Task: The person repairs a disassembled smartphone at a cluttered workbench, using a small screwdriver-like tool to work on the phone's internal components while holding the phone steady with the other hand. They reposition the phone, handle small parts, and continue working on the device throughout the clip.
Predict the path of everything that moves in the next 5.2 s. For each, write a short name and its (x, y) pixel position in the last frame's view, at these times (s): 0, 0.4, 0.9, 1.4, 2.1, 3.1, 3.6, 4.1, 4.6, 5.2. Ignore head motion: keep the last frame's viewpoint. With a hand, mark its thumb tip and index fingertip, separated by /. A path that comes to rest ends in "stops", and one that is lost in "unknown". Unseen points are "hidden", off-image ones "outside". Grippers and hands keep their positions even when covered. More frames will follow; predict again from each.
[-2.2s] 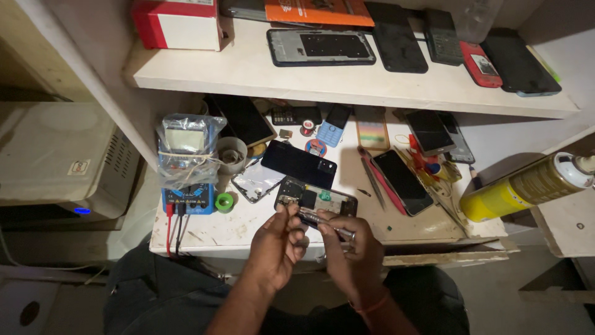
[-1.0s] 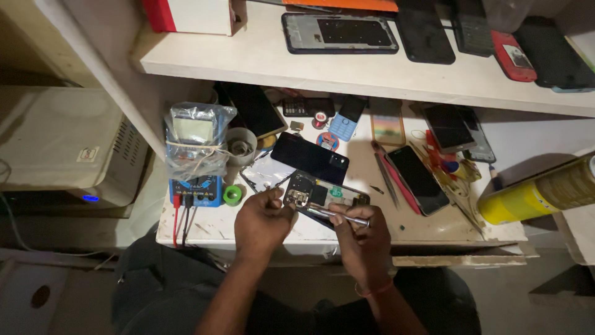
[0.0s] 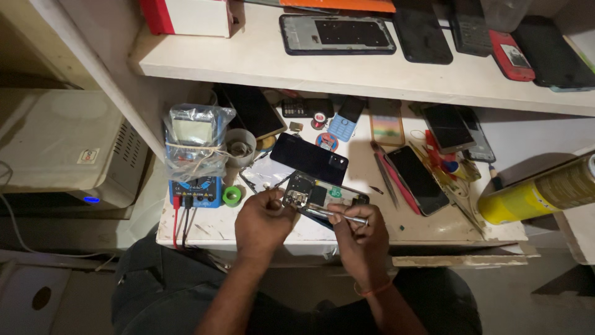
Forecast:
opened smartphone with exposed internals: (325, 198) (325, 198) (325, 199) (326, 198) (324, 197) (307, 196) (301, 193) stops
small silver screwdriver: (338, 216) (338, 216) (337, 216) (338, 217) (333, 216) (313, 191) (312, 190) (312, 191) (315, 190) (319, 189)
right hand: (336, 215)/(347, 210) (336, 215)/(345, 210) (336, 216)/(345, 211) (336, 217)/(345, 213) (331, 212)/(339, 207) (305, 196)/(313, 187) (301, 195)/(312, 186) (302, 201)/(308, 184) (306, 196)/(315, 187) (300, 196)/(311, 183)

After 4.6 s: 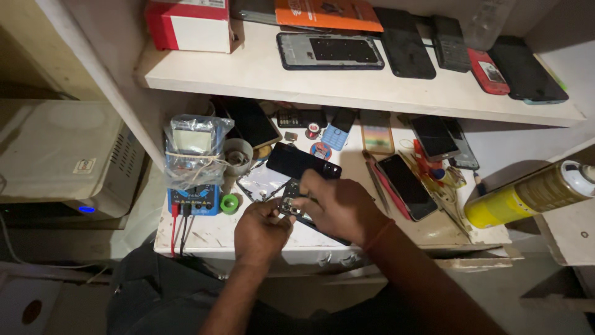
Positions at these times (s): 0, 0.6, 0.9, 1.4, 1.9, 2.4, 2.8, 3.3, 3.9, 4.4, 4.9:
opened smartphone with exposed internals: (295, 199) (293, 199) (293, 199) (315, 204) (313, 149) (282, 237) (334, 303) (332, 303) (325, 302) stops
small silver screwdriver: (310, 197) (314, 196) (315, 195) (367, 213) (378, 171) (362, 200) (363, 206) (429, 178) (368, 215) (349, 183) hidden
black smartphone: hidden hidden hidden (337, 230) (337, 230) (322, 210) (328, 208) (383, 164) (328, 223) (327, 217) (327, 217)
dark phone back cover: (303, 164) (303, 164) (303, 164) (303, 164) (303, 164) (303, 164) (303, 164) (303, 164) (303, 164) (303, 164) (324, 158)
left hand: (293, 219)/(281, 204) (293, 220)/(281, 205) (292, 212)/(280, 205) (284, 206)/(275, 204) (283, 139)/(281, 131) (255, 236)/(252, 230) (317, 294)/(321, 267) (314, 294)/(316, 269) (307, 290)/(314, 268) (304, 282)/(308, 260) (305, 282)/(310, 261)
right hand: (301, 203)/(309, 195) (295, 203)/(306, 191) (308, 196)/(315, 189) (351, 211)/(352, 213) (356, 167)/(359, 167) (329, 247)/(352, 207) (335, 225)/(353, 203) (396, 181)/(418, 173) (337, 224)/(350, 218) (327, 204)/(344, 176) (330, 188)/(350, 176)

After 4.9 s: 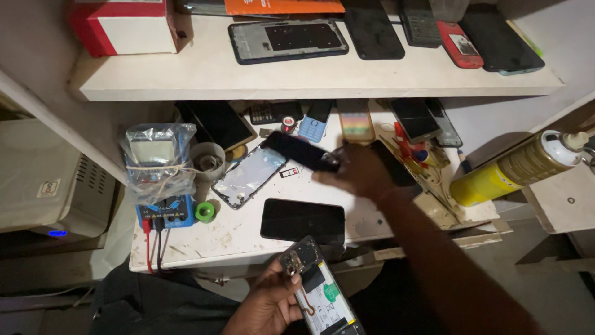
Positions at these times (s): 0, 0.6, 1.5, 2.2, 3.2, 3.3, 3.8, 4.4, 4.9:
opened smartphone with exposed internals: (321, 291) (317, 288) (295, 227) (310, 212) stops
small silver screwdriver: hidden hidden hidden hidden (308, 177) (308, 176) (309, 174) (315, 173) (333, 192)
dark phone back cover: (302, 153) (373, 142) (380, 161) stops
left hand: (299, 279)/(303, 256) (296, 280)/(299, 255) (279, 230)/(264, 225) (291, 231)/(267, 198) (293, 233)/(270, 212) (293, 233)/(270, 215) (293, 234)/(269, 215) (293, 233)/(269, 216) (283, 222)/(267, 203)
right hand: (315, 181)/(335, 166) (372, 166)/(403, 159) (315, 268)/(324, 214) (336, 246)/(339, 199) (309, 180)/(306, 178) (306, 178)/(305, 179) (307, 180)/(309, 178) (311, 175)/(312, 173) (330, 196)/(328, 195)

